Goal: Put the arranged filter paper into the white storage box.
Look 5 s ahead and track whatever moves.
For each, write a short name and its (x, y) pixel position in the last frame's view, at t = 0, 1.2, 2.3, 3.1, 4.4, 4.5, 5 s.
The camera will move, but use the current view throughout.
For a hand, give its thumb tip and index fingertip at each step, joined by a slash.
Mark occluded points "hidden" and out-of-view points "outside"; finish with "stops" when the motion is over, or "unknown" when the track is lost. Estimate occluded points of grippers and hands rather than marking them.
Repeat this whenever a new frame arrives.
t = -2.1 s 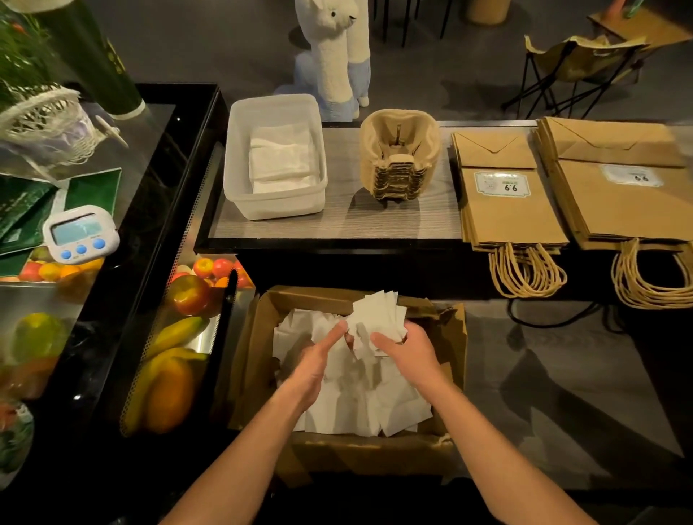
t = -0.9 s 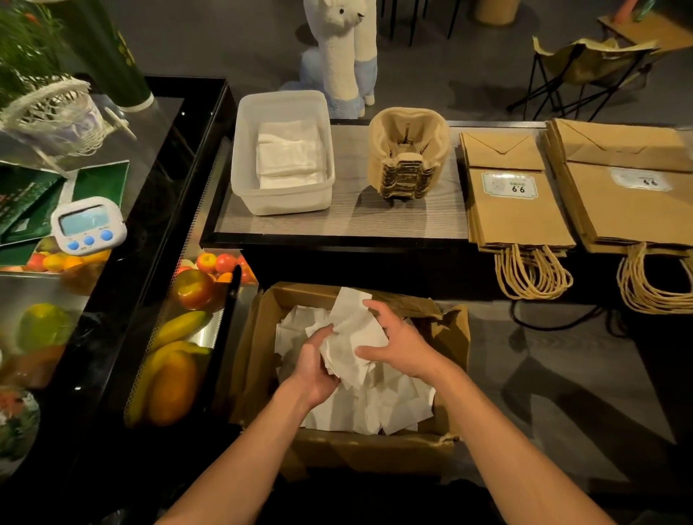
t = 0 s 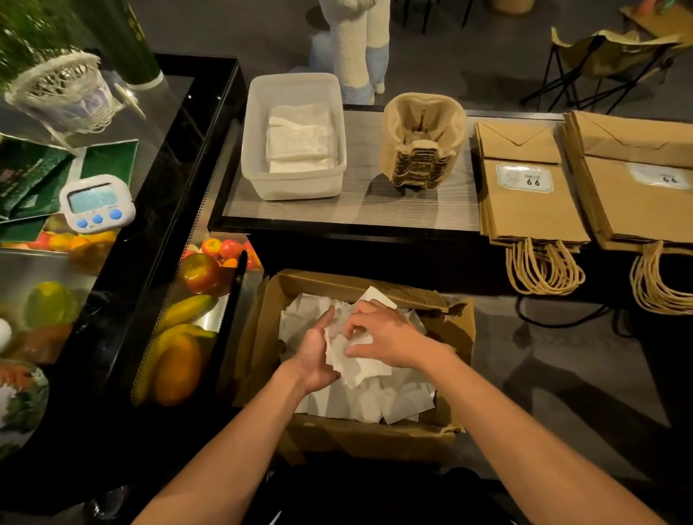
stack of white filter papers: (355, 342) (351, 353) (337, 340) (335, 338) (335, 336) (339, 336) (348, 334)
left hand: (338, 310)/(365, 324) (337, 316)/(366, 331) (326, 316)/(357, 316) (322, 320)/(349, 315) (319, 315)/(348, 315) (322, 318)/(352, 316) (323, 314)/(355, 312)
right hand: (343, 348)/(345, 337) (347, 348)/(356, 319) (335, 367)/(340, 332) (358, 340)/(356, 343) (360, 322)/(366, 314) (351, 328)/(365, 318) (374, 320)/(375, 314)

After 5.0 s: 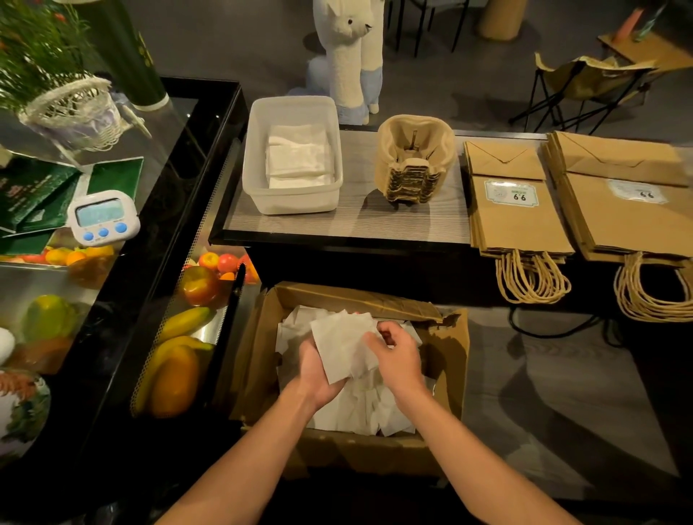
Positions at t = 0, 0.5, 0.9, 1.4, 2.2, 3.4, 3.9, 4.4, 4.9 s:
stack of white filter papers: (344, 344) (352, 340) (363, 342) (368, 343) (369, 346) (366, 357) (371, 342) (354, 367) (351, 365)
left hand: (320, 325)/(351, 323) (338, 331)/(350, 330) (356, 337)/(367, 336) (330, 324)/(357, 327) (351, 319)/(375, 326) (372, 345)/(371, 342) (359, 331)/(369, 330) (355, 347)/(369, 352) (353, 354)/(370, 357)
right hand: (370, 331)/(371, 324) (394, 324)/(398, 314) (373, 326)/(384, 315) (378, 327)/(379, 315) (372, 326)/(376, 308) (379, 331)/(388, 316) (372, 345)/(367, 331) (396, 372)/(394, 359) (387, 368)/(401, 362)

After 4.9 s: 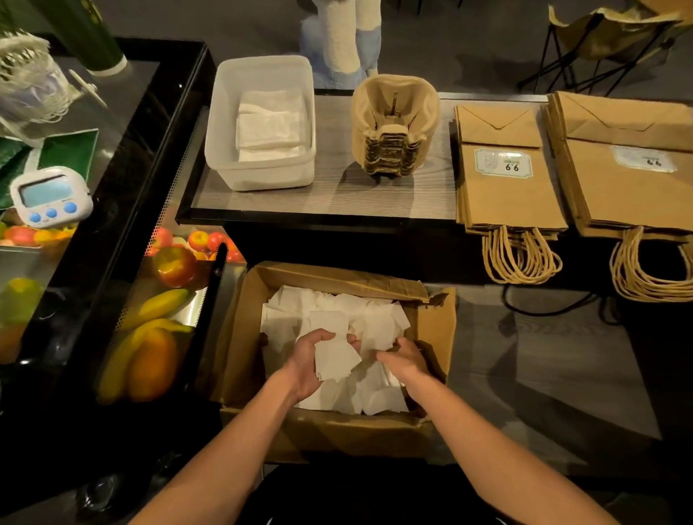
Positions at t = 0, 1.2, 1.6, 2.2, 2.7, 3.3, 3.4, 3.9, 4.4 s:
stack of white filter papers: (332, 346) (344, 332) (342, 329) (338, 330) (337, 327) (337, 324) (336, 324) (340, 335) (337, 332)
left hand: (334, 336)/(353, 338) (346, 336)/(339, 334) (345, 323)/(337, 321) (337, 317)/(317, 319) (342, 322)/(349, 321) (345, 336)/(340, 325) (341, 335)/(338, 325) (331, 316)/(342, 320) (326, 307)/(347, 314)
right hand: (372, 349)/(388, 342) (367, 343)/(377, 313) (370, 332)/(372, 321) (368, 324)/(368, 327) (353, 317)/(356, 311) (378, 313)/(379, 309) (381, 310)/(381, 310) (352, 320)/(353, 307) (366, 309)/(363, 306)

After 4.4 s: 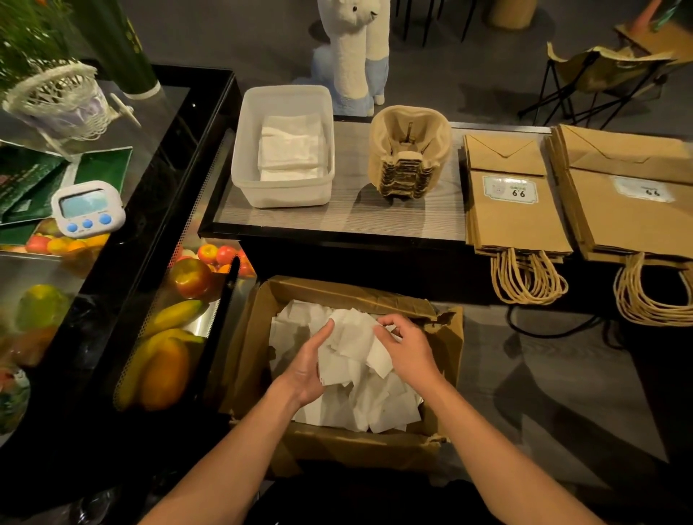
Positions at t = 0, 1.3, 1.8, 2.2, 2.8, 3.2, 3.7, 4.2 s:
stack of white filter papers: (348, 346) (354, 333) (354, 343) (348, 344) (348, 330) (336, 335) (337, 355) (313, 374)
left hand: (337, 322)/(357, 329) (361, 352)/(350, 336) (349, 341)/(347, 332) (347, 332)/(351, 335) (321, 309)/(347, 313) (341, 315)/(362, 315) (340, 327)/(355, 332) (321, 357)/(330, 360)
right hand: (376, 325)/(374, 322) (368, 315)/(377, 305) (366, 347)/(370, 323) (368, 337)/(372, 324) (350, 317)/(354, 303) (349, 327)/(355, 304) (334, 331)/(326, 313) (368, 388)/(374, 376)

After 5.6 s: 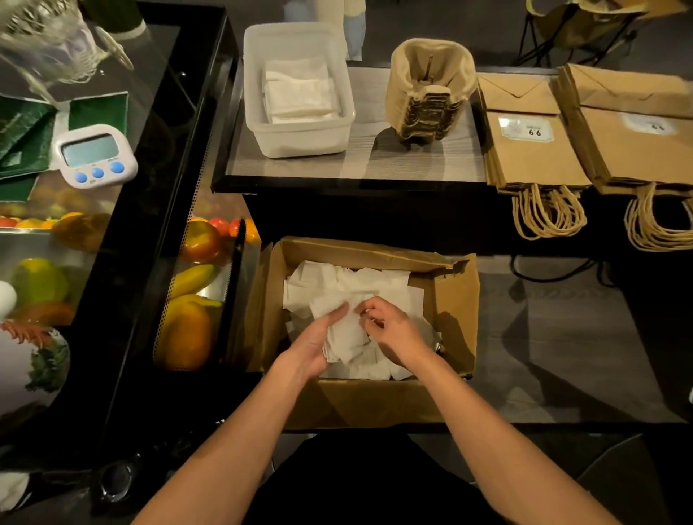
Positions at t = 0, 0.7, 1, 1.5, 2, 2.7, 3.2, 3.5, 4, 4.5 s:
stack of white filter papers: (342, 328) (322, 328) (324, 326) (331, 314) (327, 324) (334, 309) (348, 310) (338, 307) (349, 263) (399, 185)
left hand: (347, 302)/(359, 308) (330, 316)/(333, 311) (334, 309)/(335, 308) (311, 293)/(329, 299) (337, 312)/(334, 308) (331, 298)/(338, 294) (332, 285)/(353, 290) (345, 287)/(357, 292) (350, 252)/(350, 242) (396, 196)/(384, 173)
right hand: (360, 317)/(357, 310) (368, 323)/(366, 317) (367, 319)/(369, 312) (350, 302)/(347, 302) (360, 301)/(367, 307) (368, 289)/(367, 284) (360, 292)/(354, 290) (346, 295)/(342, 293) (357, 267)/(359, 258) (411, 196)/(419, 172)

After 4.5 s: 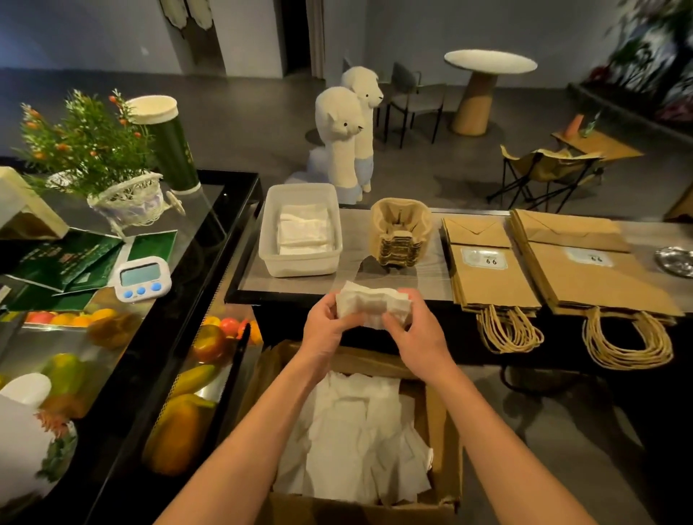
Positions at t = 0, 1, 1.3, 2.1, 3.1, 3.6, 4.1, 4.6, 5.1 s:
stack of white filter papers: (372, 304) (387, 275) (385, 276) (388, 275) (388, 277) (389, 278) (376, 266) (330, 226) (304, 218)
left hand: (369, 313)/(360, 294) (377, 279)/(374, 252) (378, 279)/(375, 250) (381, 279)/(375, 250) (382, 289)/(375, 260) (377, 286)/(377, 268) (361, 279)/(362, 255) (323, 235)/(295, 198) (290, 221)/(278, 197)
right hand: (382, 313)/(388, 294) (391, 283)/(404, 251) (391, 286)/(396, 256) (396, 289)/(404, 254) (395, 288)/(399, 264) (399, 289)/(400, 270) (396, 272)/(398, 246) (356, 216)/(369, 201) (319, 209)/(329, 195)

